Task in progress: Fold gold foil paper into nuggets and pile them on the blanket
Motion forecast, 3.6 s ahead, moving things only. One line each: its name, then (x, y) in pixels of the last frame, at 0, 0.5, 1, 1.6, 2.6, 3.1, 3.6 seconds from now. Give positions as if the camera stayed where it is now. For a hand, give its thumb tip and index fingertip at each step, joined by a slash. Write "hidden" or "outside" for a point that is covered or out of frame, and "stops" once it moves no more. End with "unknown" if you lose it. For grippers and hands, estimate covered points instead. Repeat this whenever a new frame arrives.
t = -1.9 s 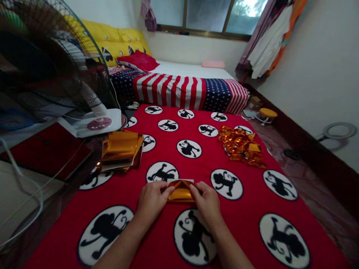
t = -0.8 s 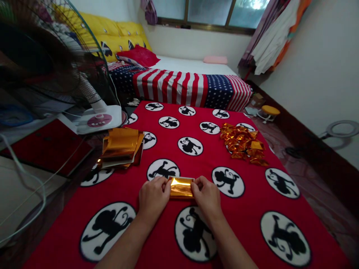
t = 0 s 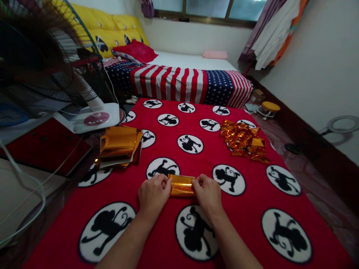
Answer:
left hand: (168, 179)/(166, 185) (168, 179)/(166, 185) (168, 179)/(165, 185) (168, 179)/(165, 185) (168, 179)/(165, 185) (169, 179)/(167, 179) (173, 180)/(177, 180)

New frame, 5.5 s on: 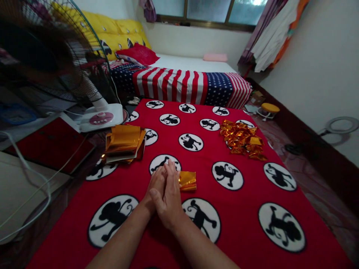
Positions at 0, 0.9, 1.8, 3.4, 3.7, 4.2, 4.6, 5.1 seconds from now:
gold foil paper sheet: (185, 181) (186, 181) (181, 182) (186, 182) (181, 182) (183, 182) (182, 179) (181, 174)
left hand: (174, 178)/(175, 167) (175, 179)/(178, 168) (174, 183)/(179, 174) (170, 182)/(176, 172) (170, 185)/(178, 175) (171, 186)/(178, 176) (172, 183)/(175, 167) (176, 167)/(173, 164)
right hand: (152, 189)/(166, 165) (149, 192)/(167, 165) (168, 198)/(182, 167) (144, 213)/(166, 171) (172, 214)/(185, 174) (198, 178)/(206, 167) (191, 174)/(192, 176) (193, 167)/(191, 170)

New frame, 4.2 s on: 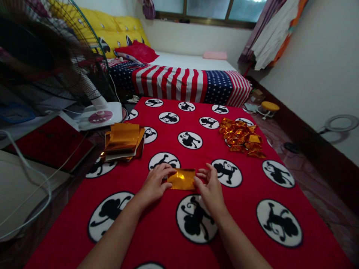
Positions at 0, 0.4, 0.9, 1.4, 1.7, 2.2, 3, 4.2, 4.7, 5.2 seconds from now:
gold foil paper sheet: (182, 179) (181, 177) (179, 172) (179, 174) (179, 173) (181, 171) (177, 168) (188, 166) stops
left hand: (170, 183)/(177, 173) (171, 181)/(174, 164) (175, 164)/(172, 161) (172, 163)/(171, 164) (173, 165)/(171, 165) (173, 165)/(175, 168) (166, 161)/(166, 164) (163, 158)/(163, 160) (173, 168)/(169, 163) (173, 168)/(170, 165)
right hand: (196, 175)/(205, 164) (190, 172)/(191, 173) (192, 164)/(190, 167) (191, 167)/(190, 169) (191, 167)/(190, 170) (195, 167)/(194, 165) (192, 170)/(189, 173) (194, 168)/(194, 172) (191, 170)/(194, 174) (190, 170)/(192, 173)

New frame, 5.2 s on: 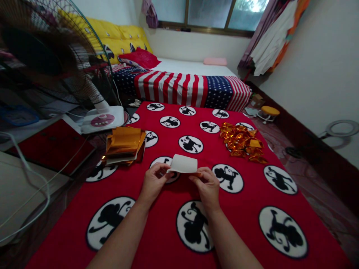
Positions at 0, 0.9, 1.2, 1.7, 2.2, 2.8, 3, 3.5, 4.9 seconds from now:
gold foil paper sheet: (186, 173) (188, 169) (198, 161) (210, 156) (207, 156) (205, 159) (204, 158) (194, 162) (183, 177)
gold foil paper sheet with white backing: (183, 164) (183, 164) (180, 170) (171, 164) (126, 139) (119, 144) stops
left hand: (173, 173)/(170, 169) (170, 170)/(171, 169) (168, 169)/(168, 167) (164, 166)/(158, 165) (115, 152)/(115, 144) (100, 160)/(113, 149) (98, 161)/(112, 147) (151, 172)/(154, 152) (171, 173)/(169, 179)
right hand: (191, 175)/(193, 178) (198, 172)/(197, 179) (212, 168)/(208, 172) (219, 167)/(216, 171) (217, 167)/(213, 168) (215, 167)/(211, 168) (215, 167)/(211, 168) (208, 169)/(205, 172) (194, 177)/(192, 177)

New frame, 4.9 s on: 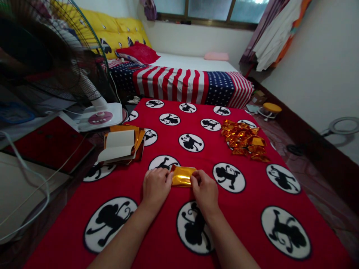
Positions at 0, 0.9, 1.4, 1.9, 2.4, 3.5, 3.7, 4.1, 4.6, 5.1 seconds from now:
gold foil paper sheet: (183, 176) (181, 176) (180, 176) (182, 177) (182, 177) (178, 173) (176, 169) (177, 170) (173, 167) (172, 163)
left hand: (171, 173)/(169, 178) (170, 173)/(168, 179) (170, 173)/(166, 171) (171, 173)/(167, 167) (174, 172)/(165, 157) (174, 171)/(173, 167) (170, 169)/(169, 166) (171, 170)/(171, 166) (168, 167)/(167, 163) (179, 175)/(175, 172)
right hand: (194, 177)/(193, 176) (193, 177)/(191, 174) (193, 175)/(191, 175) (192, 174)/(194, 171) (191, 175)/(194, 177) (194, 166)/(192, 173) (182, 173)/(183, 176) (176, 174)/(177, 176) (182, 173)/(180, 182) (181, 172)/(180, 183)

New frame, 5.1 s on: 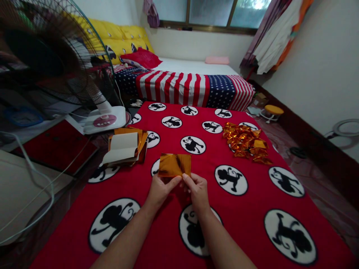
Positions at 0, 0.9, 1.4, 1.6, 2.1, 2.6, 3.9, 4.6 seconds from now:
gold foil paper sheet: (175, 165) (194, 162) (190, 158) (190, 157) (184, 156) (186, 159) (194, 159) (183, 169)
left hand: (181, 177)/(178, 174) (166, 167)/(168, 171) (189, 163)/(186, 171) (189, 164)/(186, 169) (186, 162)/(182, 168) (185, 164)/(185, 166) (164, 156)/(166, 164) (175, 163)/(174, 165)
right hand: (184, 174)/(182, 185) (202, 170)/(199, 177) (198, 166)/(196, 170) (190, 166)/(192, 167) (187, 162)/(188, 168) (186, 163)/(188, 176) (195, 165)/(197, 173) (195, 163)/(193, 166)

